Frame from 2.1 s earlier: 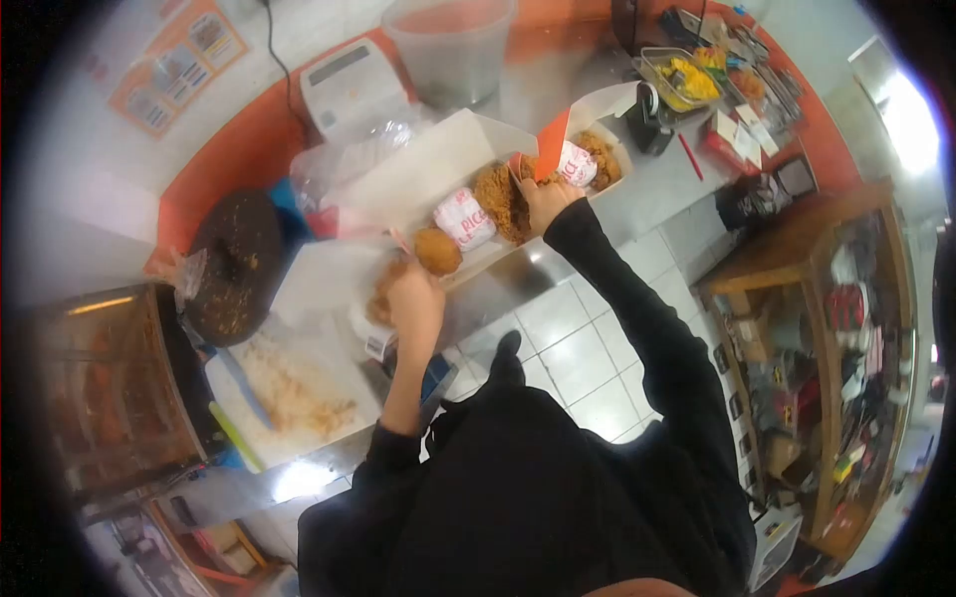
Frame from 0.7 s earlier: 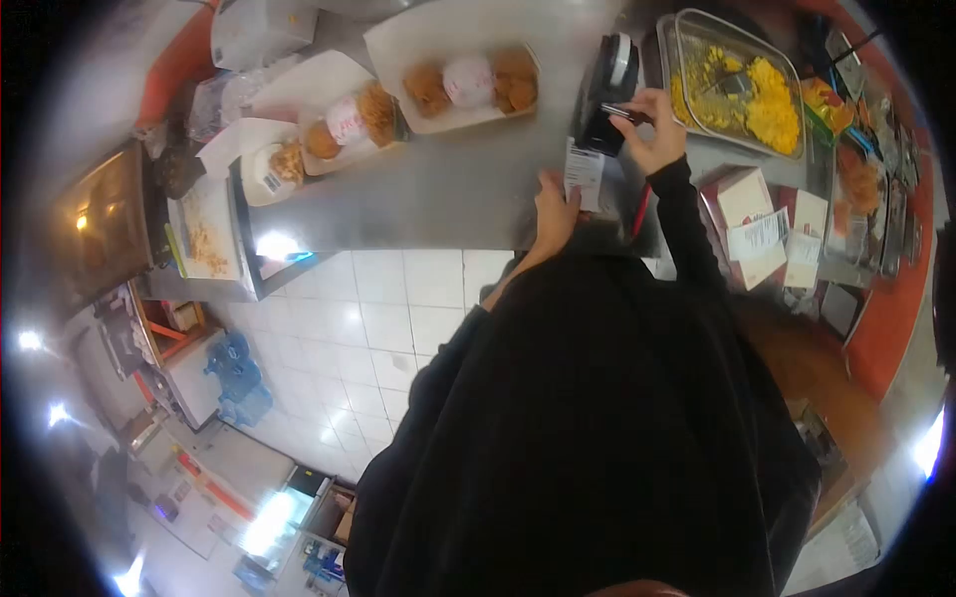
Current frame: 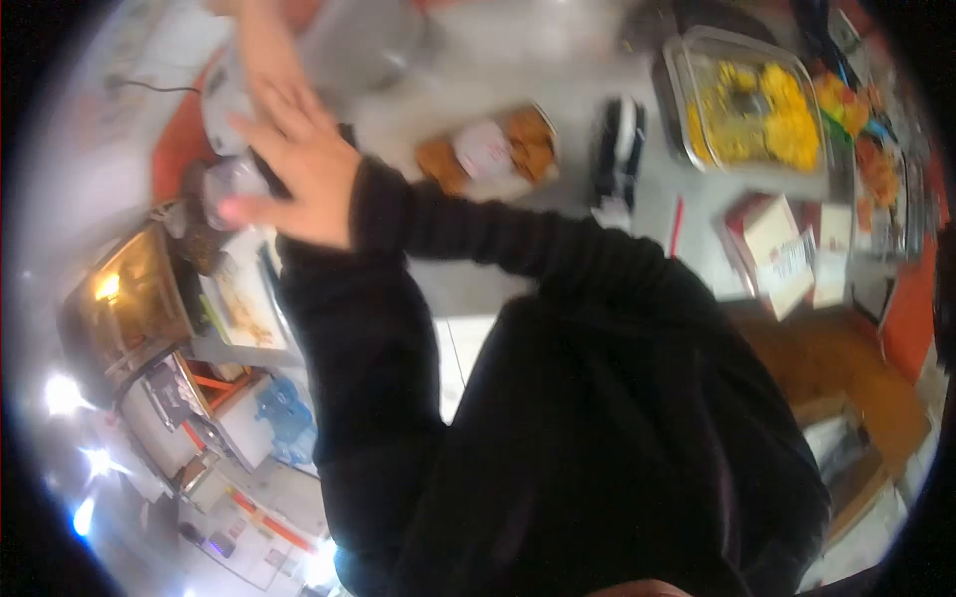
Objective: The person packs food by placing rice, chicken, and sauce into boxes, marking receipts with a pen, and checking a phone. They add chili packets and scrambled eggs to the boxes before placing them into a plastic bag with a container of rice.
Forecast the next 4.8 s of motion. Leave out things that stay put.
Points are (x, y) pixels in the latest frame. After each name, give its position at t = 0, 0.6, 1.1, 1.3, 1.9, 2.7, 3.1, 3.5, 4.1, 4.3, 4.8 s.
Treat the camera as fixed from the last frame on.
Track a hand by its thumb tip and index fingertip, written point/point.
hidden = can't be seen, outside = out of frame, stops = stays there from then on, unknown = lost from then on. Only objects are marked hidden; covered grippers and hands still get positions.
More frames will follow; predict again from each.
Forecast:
clear packet of green chili: hidden hidden hidden hidden hidden (274, 38) (318, 240) (381, 222) stops
clear packet of green chili: hidden hidden hidden hidden hidden (274, 16) (469, 135) (487, 189) hidden hidden hidden
left hand: outside (344, 37)/(339, 45) outside outside (362, 50)/(358, 55) (240, 24)/(266, 14) (309, 223)/(306, 212) (380, 229)/(362, 216) (503, 191)/(495, 176) (609, 159)/(603, 144) (689, 179)/(688, 171)
right hand: (242, 208)/(244, 121) (281, 125)/(287, 78) (283, 143)/(273, 129) (239, 209)/(240, 167) (475, 254)/(437, 225) (417, 86)/(402, 28) (457, 146)/(456, 124) (489, 190)/(479, 163) (856, 230)/(857, 216) (865, 154)/(863, 142) (807, 102)/(806, 94)

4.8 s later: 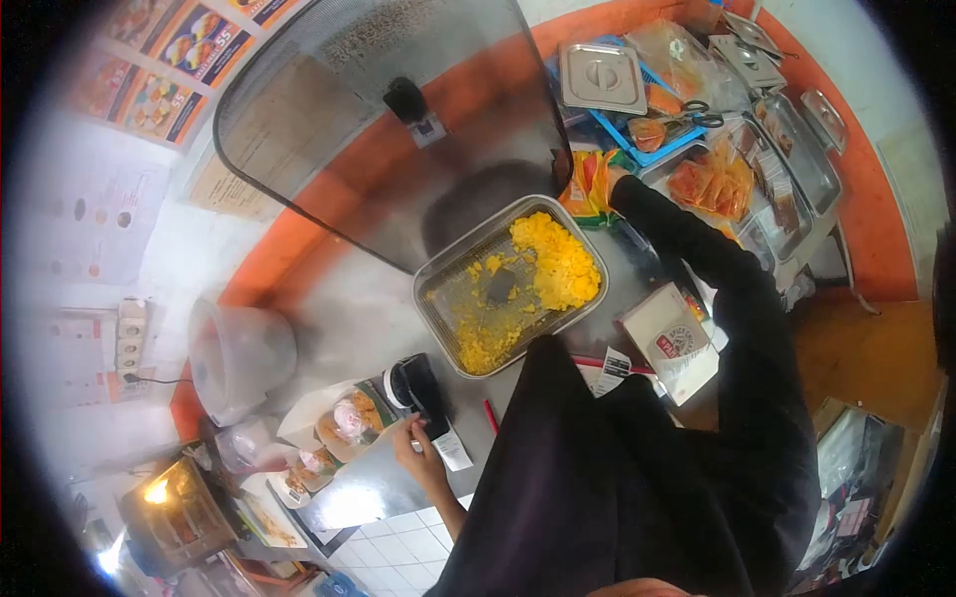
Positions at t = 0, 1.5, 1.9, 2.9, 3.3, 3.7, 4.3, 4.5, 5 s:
red pen: (491, 416) (491, 416) (491, 416) (491, 416) (491, 416) (491, 416) (502, 413) (513, 425) (497, 461)
red and yellow sauce sachet: hidden (414, 376) (405, 426) (317, 466) stops
left hand: (415, 425)/(416, 418) (310, 434)/(304, 427) (348, 459)/(345, 450) (356, 536)/(356, 532) (364, 529)/(361, 523) (396, 492)/(385, 483) (300, 479)/(293, 477) (323, 487)/(319, 487) (460, 482)/(455, 471)
right hand: (593, 199)/(592, 187) (372, 437)/(381, 433) (368, 470)/(358, 455) (588, 147)/(592, 140) (605, 135)/(609, 130) (517, 336)/(508, 325) (488, 435)/(511, 431) (495, 438)/(501, 440) (464, 451)/(463, 450)

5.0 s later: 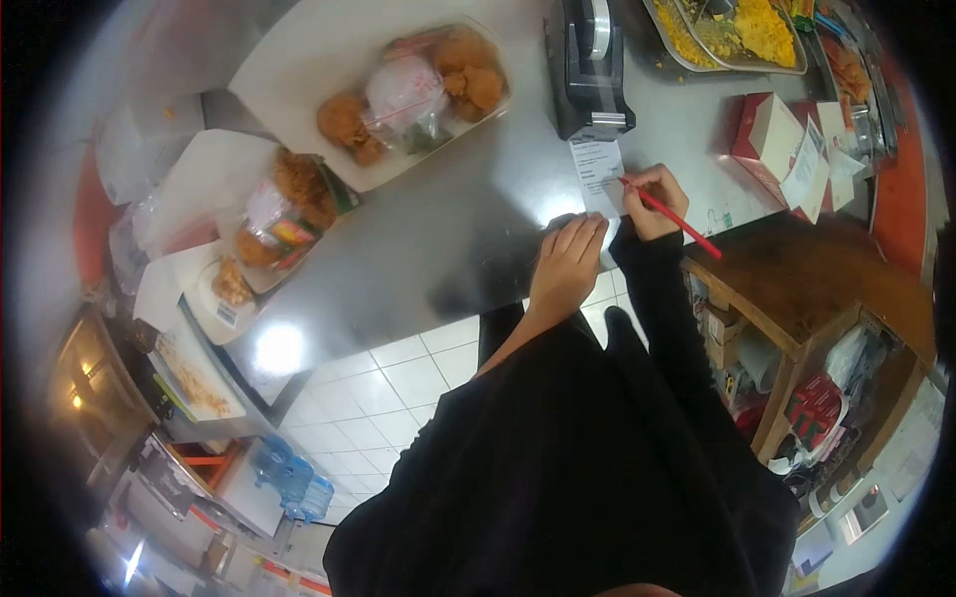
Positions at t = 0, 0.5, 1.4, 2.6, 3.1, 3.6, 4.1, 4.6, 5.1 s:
meal box with fried chicken and wrapped rice: (403, 94) (403, 94) (403, 94) (413, 101) (453, 235) (447, 234) (444, 215) (447, 229) (441, 243)
red pen: (671, 216) (654, 233) (660, 235) (692, 133) stops
clear packet of green chili: (420, 133) (420, 133) (420, 133) (420, 133) (435, 196) (451, 258) (452, 247) (459, 252) (452, 271)
left hand: (597, 251)/(605, 224) (591, 246)/(600, 223) (591, 246)/(600, 222) (337, 175)/(321, 155) (369, 270)/(344, 240) (361, 256)/(365, 222) (351, 229)/(344, 195) (367, 252)/(346, 213) (382, 302)/(369, 260)
right hand: (629, 186)/(633, 183) (613, 197)/(620, 195) (629, 202)/(632, 199) (606, 162)/(633, 107) (525, 205)/(493, 199) (501, 172)/(471, 151) (485, 153)/(473, 125) (506, 183)/(475, 151) (509, 212)/(479, 156)

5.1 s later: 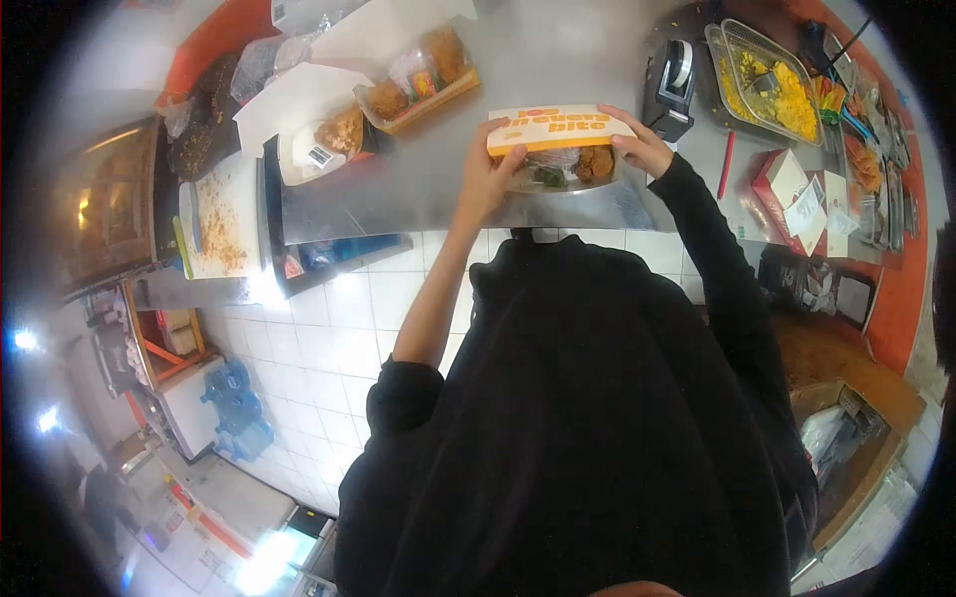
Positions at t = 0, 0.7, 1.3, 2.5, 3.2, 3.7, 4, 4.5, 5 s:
meal box with fried chicken and wrapped rice: (556, 145) (559, 147) (556, 149) (575, 110) (575, 110) (569, 92) (588, 16) (598, 7) (598, 7)
meal box with fried chicken, patty and wrapped rice: (409, 72) (409, 72) (409, 72) (409, 72) (409, 72) (409, 72) (409, 73) (497, 66) (504, 70)
red and yellow sauce sachet: (421, 82) (421, 82) (421, 82) (421, 82) (421, 82) (421, 82) (421, 82) (462, 82) (506, 85)
left hand: (520, 142)/(510, 126) (520, 143)/(509, 122) (526, 177)/(513, 137) (574, 156)/(582, 148) (570, 139)/(576, 128) (498, 117)/(497, 106) (384, 112)/(374, 116) (426, 81)/(414, 64) (448, 53)/(453, 46)
right hand: (614, 130)/(597, 106) (609, 149)/(600, 109) (603, 183)/(605, 118) (675, 135)/(667, 133) (590, 134)/(606, 115) (587, 119)/(579, 88) (585, 47)/(583, 9) (566, 64)/(548, 50) (564, 44)/(545, 30)

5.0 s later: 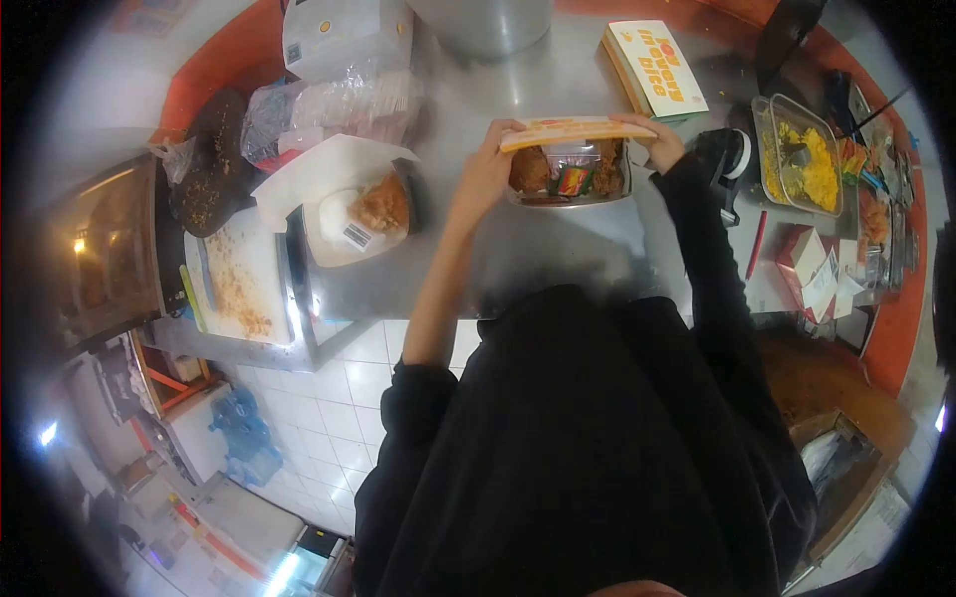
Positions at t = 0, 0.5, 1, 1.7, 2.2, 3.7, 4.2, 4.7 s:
white printed receipt: (701, 253) (701, 253) (701, 253) (701, 253) (701, 253) (721, 260) (692, 280) (578, 143)
left hand: (516, 143)/(520, 131) (527, 195)/(535, 162) (542, 195)/(551, 170) (579, 194)/(579, 187) (570, 195)/(578, 185) (703, 265)/(693, 262) (711, 268)/(697, 270) (578, 141)/(556, 115)
right hand: (631, 133)/(612, 113) (614, 196)/(599, 152) (611, 192)/(596, 156) (719, 232)/(713, 228) (610, 197)/(608, 181) (774, 253)/(767, 247) (714, 273)/(708, 271) (598, 140)/(602, 103)

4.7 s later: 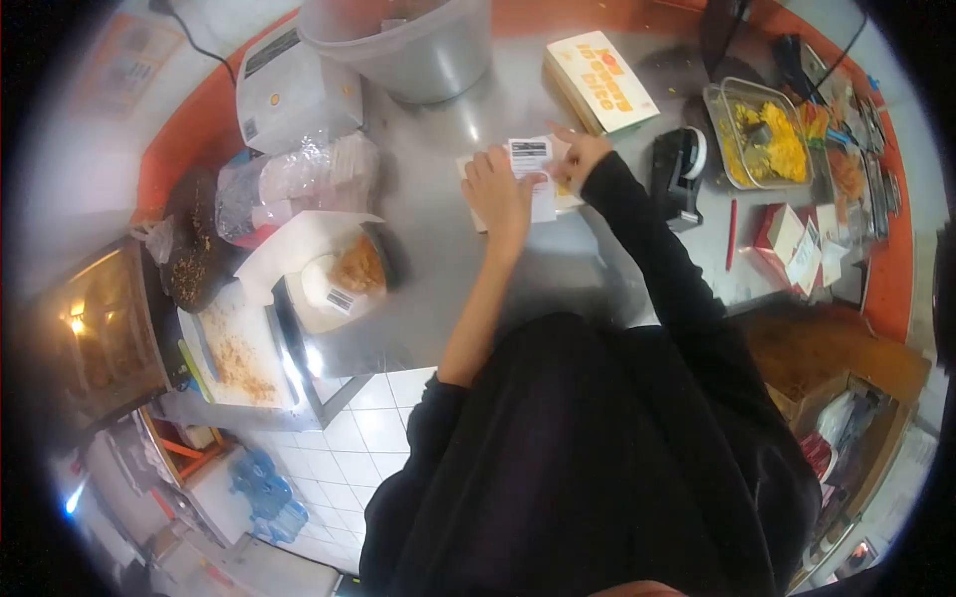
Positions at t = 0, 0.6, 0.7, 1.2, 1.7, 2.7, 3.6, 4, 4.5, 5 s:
meal box with fried chicken and wrapped rice: (599, 85) (599, 85) (599, 85) (571, 143) (601, 271) (708, 272) stops
meal box with fried chicken, patty and wrapped rice: (523, 184) (553, 176) (582, 130) (586, 122) (608, 295) (733, 268) (742, 278) stops
meal box with smashed chicken and plain rice: (336, 278) (336, 278) (336, 278) (336, 278) (336, 278) (336, 278) (517, 205) (508, 205) stops
white printed receipt: (533, 176) (558, 179) (591, 143) (615, 152) (667, 193) (759, 288) stops
white printed receipt: (339, 300) (339, 300) (339, 300) (339, 300) (339, 300) (339, 300) (535, 251) (584, 307) (623, 232) (614, 231)
left hand: (532, 175)/(506, 155) (515, 164)/(496, 136) (548, 100)/(532, 61) (568, 101)/(557, 100) (601, 314)/(567, 285) (438, 328)/(432, 320) (518, 242)/(525, 224) (595, 259)/(592, 261) (628, 262)/(624, 229) (616, 270)/(605, 239)
right hand: (552, 170)/(550, 131) (585, 192)/(588, 172) (613, 168)/(620, 148) (609, 155)/(613, 148) (656, 323)/(709, 276) (774, 289)/(802, 262) (575, 236)/(595, 206) (601, 298)/(590, 268) (694, 223)/(710, 208) (687, 215)/(697, 200)

